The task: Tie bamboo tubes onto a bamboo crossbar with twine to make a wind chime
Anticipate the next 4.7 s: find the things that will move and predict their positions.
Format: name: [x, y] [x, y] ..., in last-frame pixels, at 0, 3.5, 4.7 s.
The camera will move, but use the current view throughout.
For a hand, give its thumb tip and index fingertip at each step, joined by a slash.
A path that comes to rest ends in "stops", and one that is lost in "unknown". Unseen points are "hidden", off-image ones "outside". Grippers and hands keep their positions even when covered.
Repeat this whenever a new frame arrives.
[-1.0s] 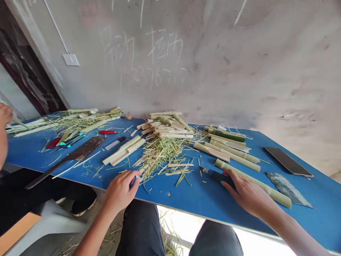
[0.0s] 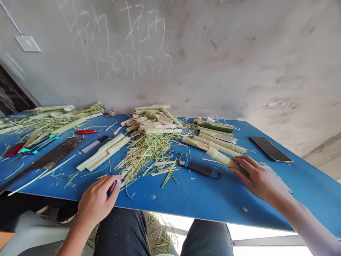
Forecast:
bamboo crossbar with drilled holes: [226, 161] [196, 187] [196, 187]
black and blue utility knife: [200, 169] [200, 169] [212, 162]
right hand: [229, 170]/[226, 162] [198, 161]/[198, 161] [209, 163]/[210, 159]

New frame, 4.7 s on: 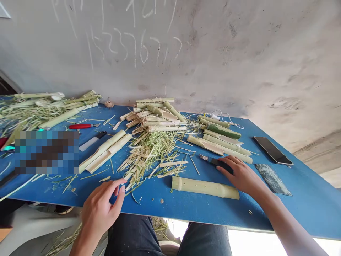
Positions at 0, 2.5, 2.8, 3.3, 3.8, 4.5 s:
left hand: [120, 187]/[125, 183] [98, 168]/[100, 160] [132, 189]/[137, 183] unknown
right hand: [217, 165]/[216, 160] [210, 185]/[207, 176] [208, 173]/[209, 173] [237, 185]/[233, 172] [222, 164]/[217, 156] [143, 156]/[143, 155]

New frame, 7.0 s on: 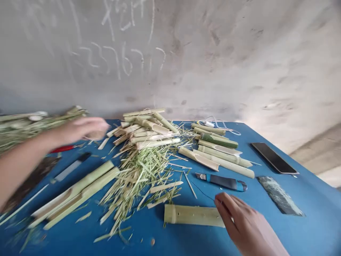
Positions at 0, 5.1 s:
black and blue utility knife: [222, 181] outside
ball of brown twine: [95, 134] [46, 198]
left hand: [103, 124]/[102, 128] [42, 225]/[32, 223]
right hand: [216, 203]/[216, 209] outside

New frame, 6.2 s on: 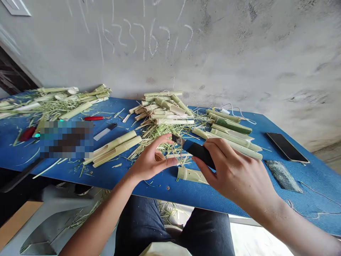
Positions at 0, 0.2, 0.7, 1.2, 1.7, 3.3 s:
black and blue utility knife: [197, 150] [202, 149] [208, 149] [211, 149] [210, 152] hidden
ball of brown twine: [159, 156] [173, 166] [184, 169] [183, 173] [176, 178] [185, 184]
length of brown twine: hidden hidden hidden [222, 190] [339, 192] [339, 192]
left hand: [178, 160]/[173, 141] [192, 152]/[191, 158] [206, 155]/[199, 159] [201, 156]/[198, 159] [193, 156]/[188, 146] [187, 156]/[177, 175]
right hand: [195, 156]/[205, 149] [199, 155]/[210, 147] [208, 155]/[217, 148] [210, 155]/[219, 147] [212, 158]/[218, 149] unknown

